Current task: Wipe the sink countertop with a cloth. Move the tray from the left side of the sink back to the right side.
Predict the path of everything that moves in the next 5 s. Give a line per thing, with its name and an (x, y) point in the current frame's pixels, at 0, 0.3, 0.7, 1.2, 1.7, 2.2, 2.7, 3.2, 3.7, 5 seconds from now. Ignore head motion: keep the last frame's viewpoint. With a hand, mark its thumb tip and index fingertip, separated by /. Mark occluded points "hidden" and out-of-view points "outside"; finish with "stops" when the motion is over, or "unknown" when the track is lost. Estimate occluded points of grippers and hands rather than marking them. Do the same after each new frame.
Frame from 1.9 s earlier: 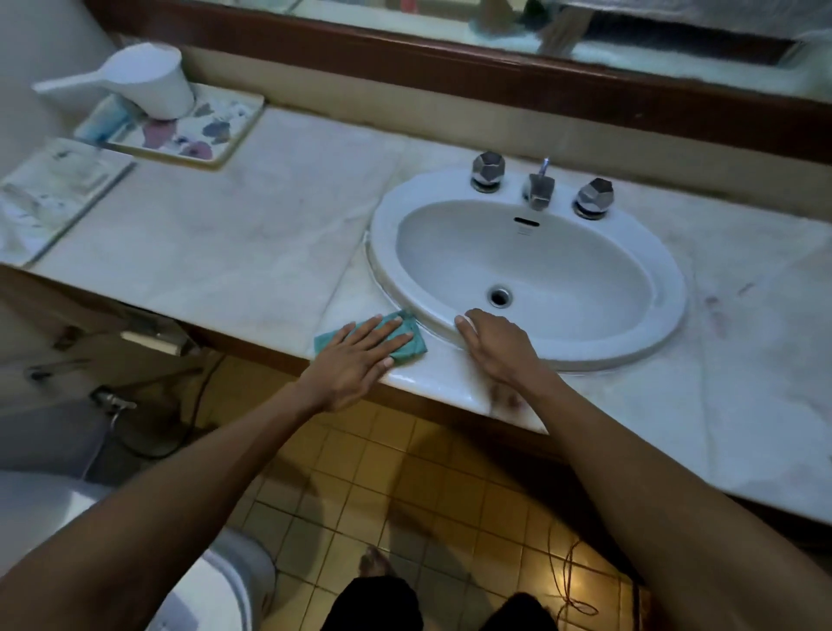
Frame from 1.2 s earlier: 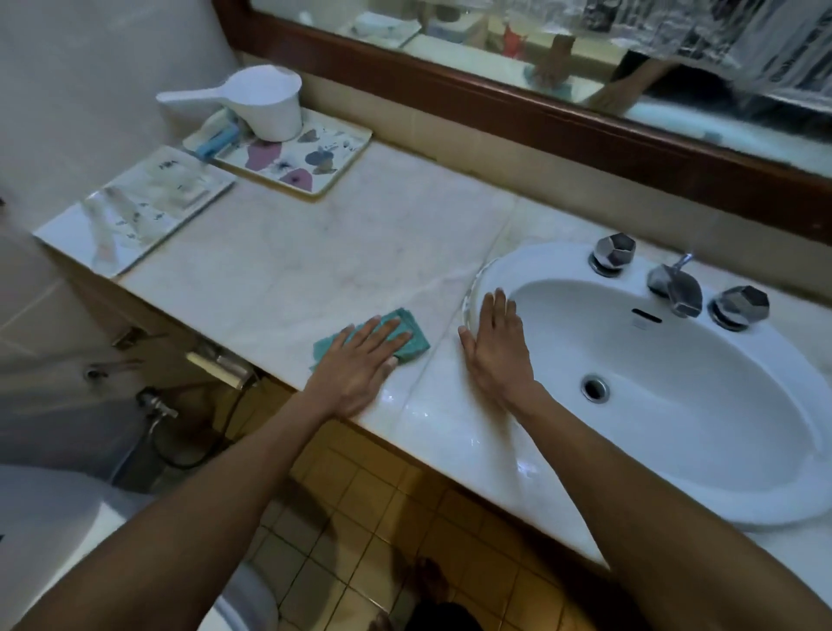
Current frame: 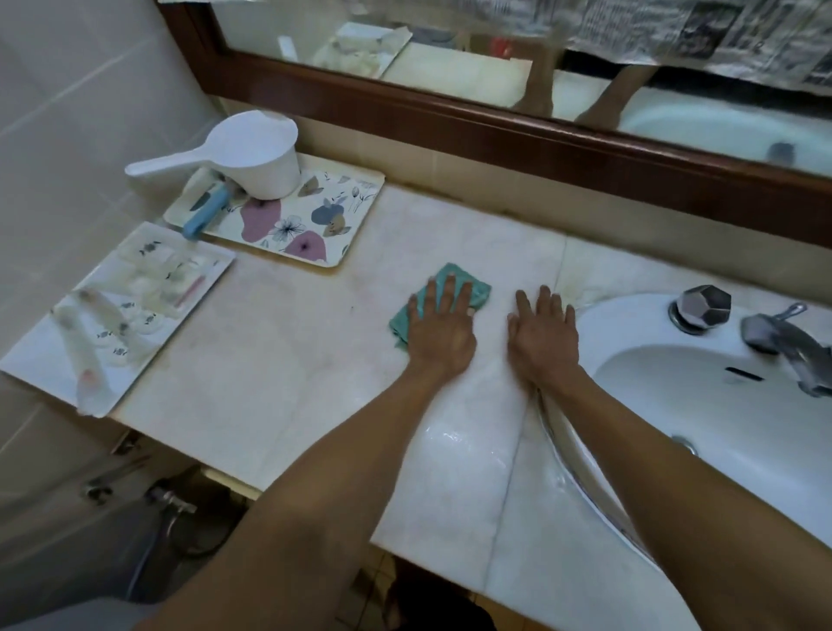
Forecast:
teal cloth: (441, 303) (477, 325) (455, 247) (399, 307) (413, 270) stops
white tray of toiletries: (120, 316) (120, 316) (120, 316) (120, 316) (120, 316) (120, 316) (118, 318) (147, 349) (322, 327) outside
left hand: (464, 316)/(463, 283) (500, 342)/(509, 314) (478, 253)/(484, 232) (419, 315)/(424, 293) (397, 252)/(403, 249) (75, 306)/(76, 295) (41, 358)/(4, 365) (57, 378)/(26, 377) (231, 327)/(203, 316) outside
right hand: (517, 315)/(525, 292) (559, 298)/(569, 281) (544, 279)/(563, 267) (487, 272)/(504, 255) (457, 266)/(456, 272) (219, 250)/(232, 244) (165, 266)/(203, 243) (201, 303)/(233, 278) (403, 296)/(429, 281) outside

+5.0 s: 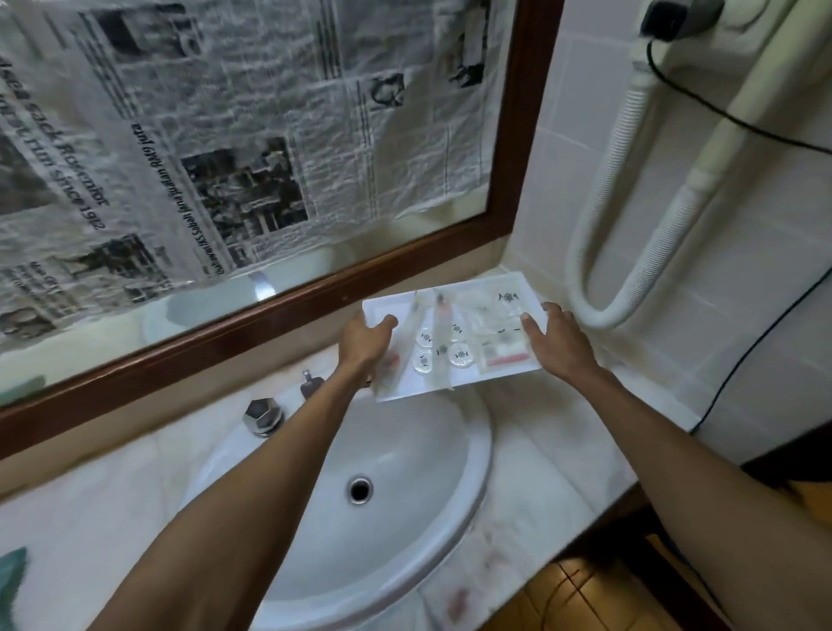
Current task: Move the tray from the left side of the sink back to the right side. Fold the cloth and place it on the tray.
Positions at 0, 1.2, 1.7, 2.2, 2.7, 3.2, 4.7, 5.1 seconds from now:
teal cloth: (9, 583) (9, 583) (9, 583) (9, 583) (9, 583) (9, 583) outside outside
white tray of toiletries: (454, 334) (475, 311) (477, 308) (478, 301) (485, 300) (485, 300) hidden hidden
left hand: (392, 318)/(388, 319) (457, 315)/(429, 322) (476, 352)/(421, 325) (482, 338)/(425, 316) (434, 334)/(413, 324) (252, 491)/(244, 477) outside outside
right hand: (527, 316)/(546, 307) (505, 293)/(526, 285) (510, 335)/(532, 291) (514, 319)/(531, 284) (454, 302)/(458, 279) (268, 419)/(272, 399) (1, 595)/(14, 587) (29, 549)/(62, 515)

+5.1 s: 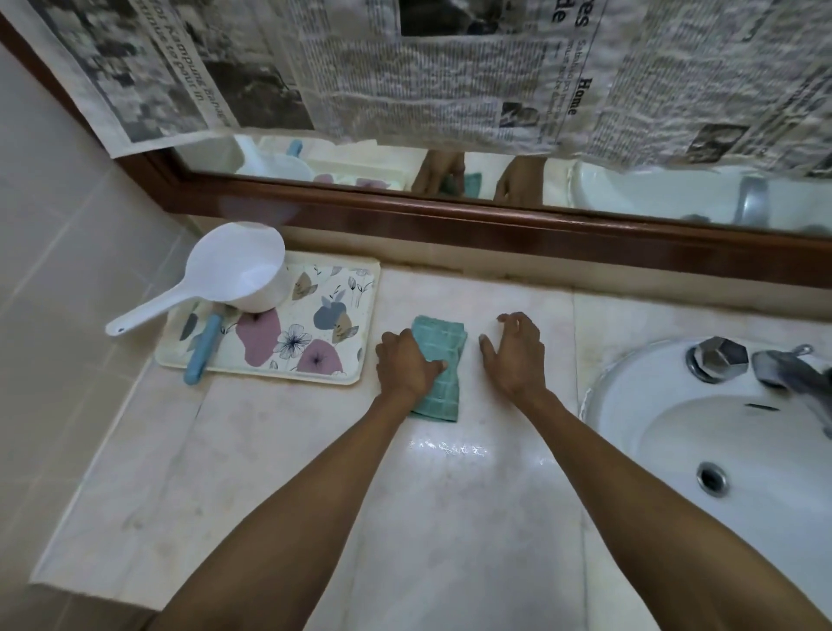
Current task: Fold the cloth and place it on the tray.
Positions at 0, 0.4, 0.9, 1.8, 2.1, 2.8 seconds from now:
teal cloth: (437, 368) (435, 367) (437, 364) (348, 322) (343, 329) (341, 329)
left hand: (445, 362)/(413, 345) (448, 365)/(412, 341) (441, 361)/(421, 330) (341, 300)/(333, 271) (332, 318)/(313, 294) (352, 321)/(350, 290)
right hand: (486, 338)/(503, 322) (488, 346)/(509, 321) (488, 348)/(509, 322) (402, 331)/(423, 302) stops

